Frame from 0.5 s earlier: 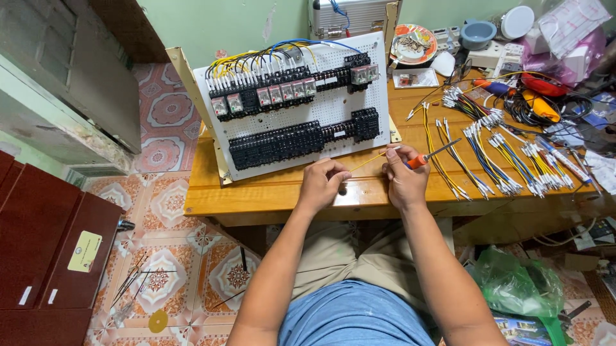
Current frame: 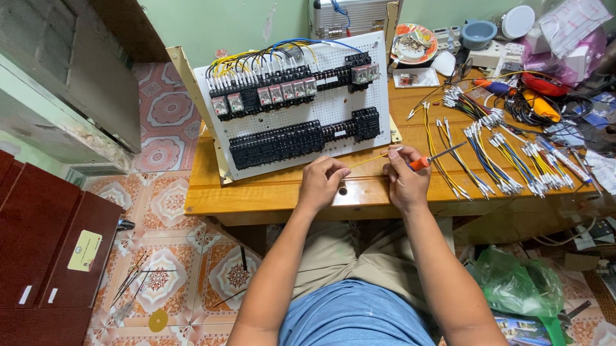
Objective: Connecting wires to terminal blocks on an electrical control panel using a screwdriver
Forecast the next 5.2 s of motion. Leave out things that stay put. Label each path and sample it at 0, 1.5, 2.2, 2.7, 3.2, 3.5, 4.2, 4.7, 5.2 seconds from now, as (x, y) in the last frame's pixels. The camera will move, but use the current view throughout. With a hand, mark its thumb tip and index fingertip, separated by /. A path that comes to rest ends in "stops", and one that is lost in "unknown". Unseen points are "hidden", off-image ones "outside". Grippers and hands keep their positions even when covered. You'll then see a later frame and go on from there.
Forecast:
orange-handled screwdriver: (423, 162) (384, 168) (388, 160) (395, 157) (414, 184) (415, 208) (560, 172) (558, 166) (572, 170)
short yellow wire with white ends: (369, 161) (357, 160) (356, 166) (359, 169) (372, 180) (374, 197) hidden hidden hidden
left hand: (347, 170)/(345, 169) (353, 180)/(351, 181) (351, 178)/(346, 176) (349, 176)/(346, 174) (350, 178)/(350, 175) (357, 187)/(357, 181) (359, 179)/(355, 173) stops
right hand: (390, 149)/(392, 146) (354, 169)/(356, 161) (358, 159)/(362, 157) (363, 154)/(368, 153) (393, 187)/(392, 185) (402, 207)/(400, 212) (537, 178)/(539, 186) (536, 175)/(543, 181) (550, 177)/(553, 177)

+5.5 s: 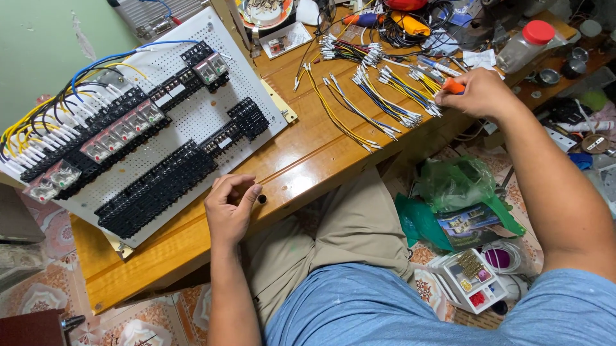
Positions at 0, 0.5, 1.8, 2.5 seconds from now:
orange-handled screwdriver: (451, 86) (459, 82) (118, 92) (64, 126)
left hand: (259, 185)/(255, 179) (259, 186)/(255, 180) (79, 77)/(73, 63) (73, 93)/(61, 90)
right hand: (436, 100)/(440, 100) (443, 92)/(446, 91) (126, 93)/(127, 81) (85, 128)/(67, 120)

